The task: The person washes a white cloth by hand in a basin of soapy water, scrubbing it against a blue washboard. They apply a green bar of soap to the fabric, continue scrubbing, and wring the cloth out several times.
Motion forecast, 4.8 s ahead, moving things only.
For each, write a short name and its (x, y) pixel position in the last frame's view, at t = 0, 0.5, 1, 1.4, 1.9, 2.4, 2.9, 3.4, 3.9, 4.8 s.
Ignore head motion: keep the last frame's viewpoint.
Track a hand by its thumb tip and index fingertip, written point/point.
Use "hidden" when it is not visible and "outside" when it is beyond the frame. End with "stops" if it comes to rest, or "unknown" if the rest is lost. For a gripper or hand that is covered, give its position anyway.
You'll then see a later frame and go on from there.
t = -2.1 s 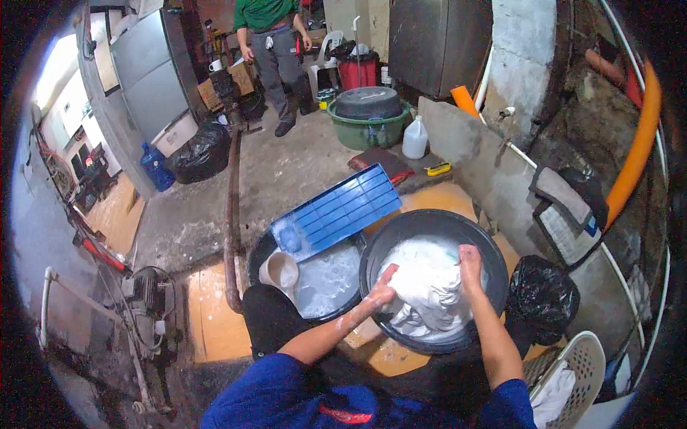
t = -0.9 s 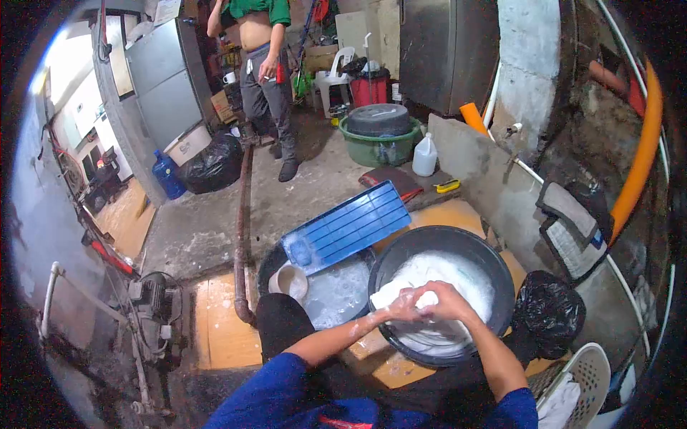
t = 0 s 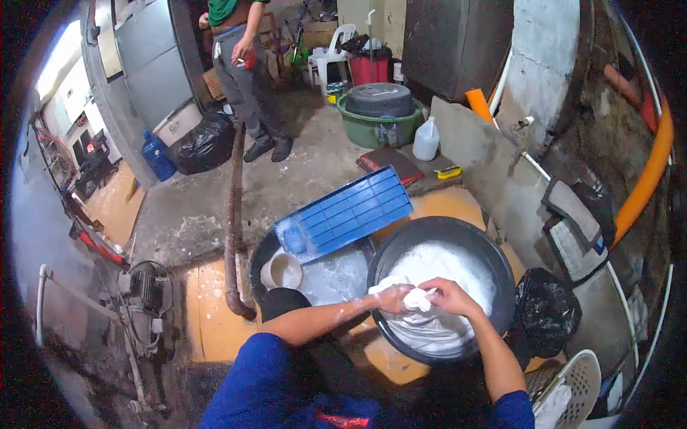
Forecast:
right hand: (428, 297)/(421, 287) (421, 298)/(418, 280) (418, 305)/(415, 290) (417, 306)/(414, 293) stops

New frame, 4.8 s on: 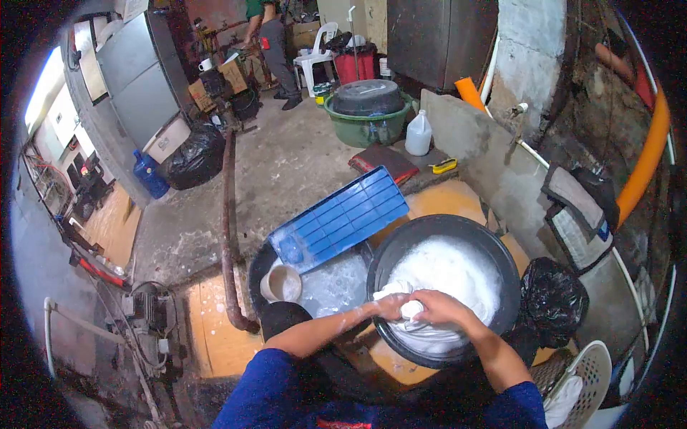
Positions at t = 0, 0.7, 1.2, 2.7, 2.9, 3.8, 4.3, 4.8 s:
right hand: (416, 318)/(412, 302) (417, 319)/(412, 302) (416, 320)/(410, 301) (416, 321)/(412, 303) (416, 320)/(410, 303) (412, 256)/(411, 225) (302, 44)/(314, 28) (334, 46)/(338, 55)

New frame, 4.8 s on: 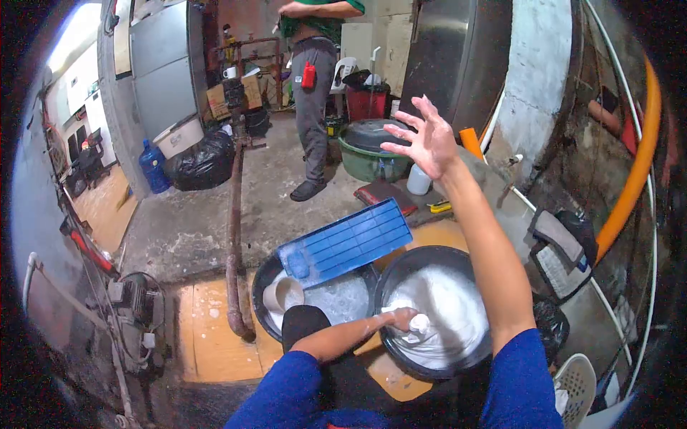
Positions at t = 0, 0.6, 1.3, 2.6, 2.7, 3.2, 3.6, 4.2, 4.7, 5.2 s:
white cloth: (427, 335) (429, 333) hidden hidden hidden (432, 319) (431, 323) (460, 320) (480, 333) (482, 326)
left hand: (412, 330)/(421, 320) (411, 329)/(423, 317) (411, 331)/(422, 316) (417, 318)/(422, 306) (417, 318)/(423, 305) (424, 308)/(425, 302) (422, 311)/(424, 307) (436, 342)/(433, 311) (445, 357)/(446, 335) (443, 334)/(437, 315)
right hand: (427, 99)/(412, 102) (429, 119)/(417, 117) (397, 173)/(398, 143) (426, 315)/(425, 307) (426, 315)/(425, 306) (436, 306)/(433, 297) (434, 313)/(431, 300) (497, 290)/(496, 277) (528, 297)/(526, 291) (550, 286)/(550, 281)

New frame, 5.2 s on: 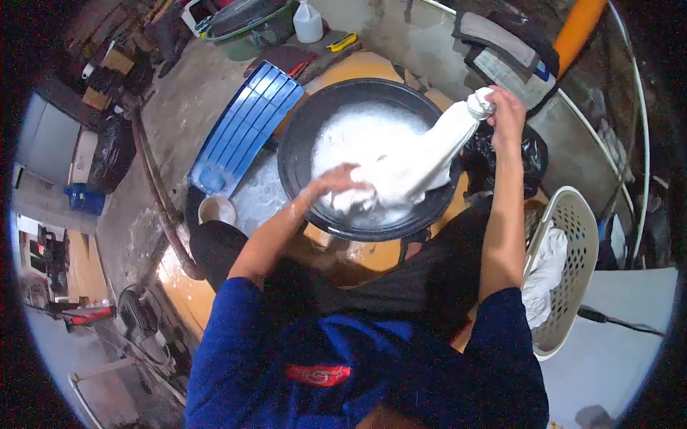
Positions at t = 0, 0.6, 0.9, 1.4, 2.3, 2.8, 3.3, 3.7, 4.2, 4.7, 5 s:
white cloth: (408, 166) (422, 164) (417, 179) (393, 138) (139, 112) (221, 154) (248, 205) (218, 204) (208, 207) (199, 209) (207, 204)
blue plastic washboard: (245, 129) (245, 129) (245, 129) (245, 129) (245, 129) (245, 129) (245, 129) (245, 129) (258, 135) (241, 138) (166, 106)
left hand: (368, 188)/(356, 165) (387, 186)/(393, 150) (388, 209)/(389, 193) (356, 140)/(348, 129) unknown
right hand: (491, 95)/(489, 88) (476, 128)/(471, 97) (449, 122)/(442, 98) (472, 105)/(475, 81) unknown

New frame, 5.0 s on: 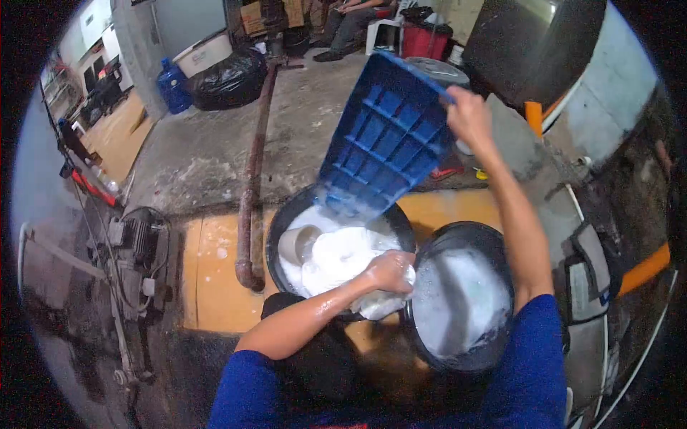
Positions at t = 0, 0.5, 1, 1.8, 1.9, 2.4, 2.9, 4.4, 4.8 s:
white cloth: (354, 266) (357, 274) (368, 280) (366, 286) (367, 285) (362, 282) (363, 276) (347, 266) (348, 268)
blue plastic washboard: (386, 137) (557, 221) (488, 264) (434, 298) stops
left hand: (410, 287)/(408, 267) (411, 285)/(408, 262) (412, 246)/(397, 231) (409, 277)/(415, 248) (413, 278)/(416, 251) (418, 280)/(413, 260) (422, 274)/(417, 260) (406, 268)/(400, 245) (402, 265)/(402, 250)
right hand: (453, 105)/(450, 90) (650, 205)/(652, 195) (487, 299)/(501, 273) (416, 262)/(417, 244) (419, 265)/(419, 247) (418, 274)/(420, 257) (424, 272)/(429, 260) (332, 91)/(330, 32) (345, 81)/(346, 27)

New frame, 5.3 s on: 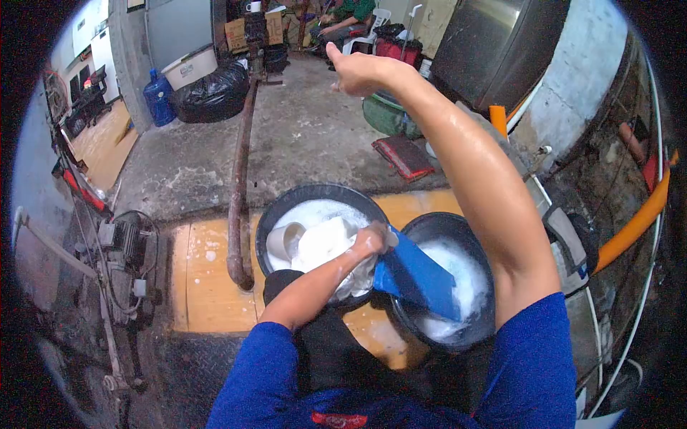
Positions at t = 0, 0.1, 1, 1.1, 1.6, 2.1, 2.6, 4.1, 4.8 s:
white cloth: (335, 252) (334, 253) (342, 256) (345, 257) (354, 260) (342, 255) (355, 243) (348, 267) (314, 245)
left hand: (384, 245)/(383, 234) (385, 245)/(383, 234) (380, 218)/(368, 217) (379, 213)/(369, 214) (393, 222)/(386, 222) (340, 193)/(331, 195) (351, 77)/(355, 62) (325, 239)/(323, 239) (249, 164)/(247, 166)
right hand: (334, 86)/(336, 47) (335, 85)/(335, 46) (422, 245)/(421, 216) (432, 263)/(434, 236) (462, 282)/(468, 259) (458, 284)/(465, 260) (448, 275)/(451, 250) (378, 190)/(375, 193) (340, 255)/(348, 244)

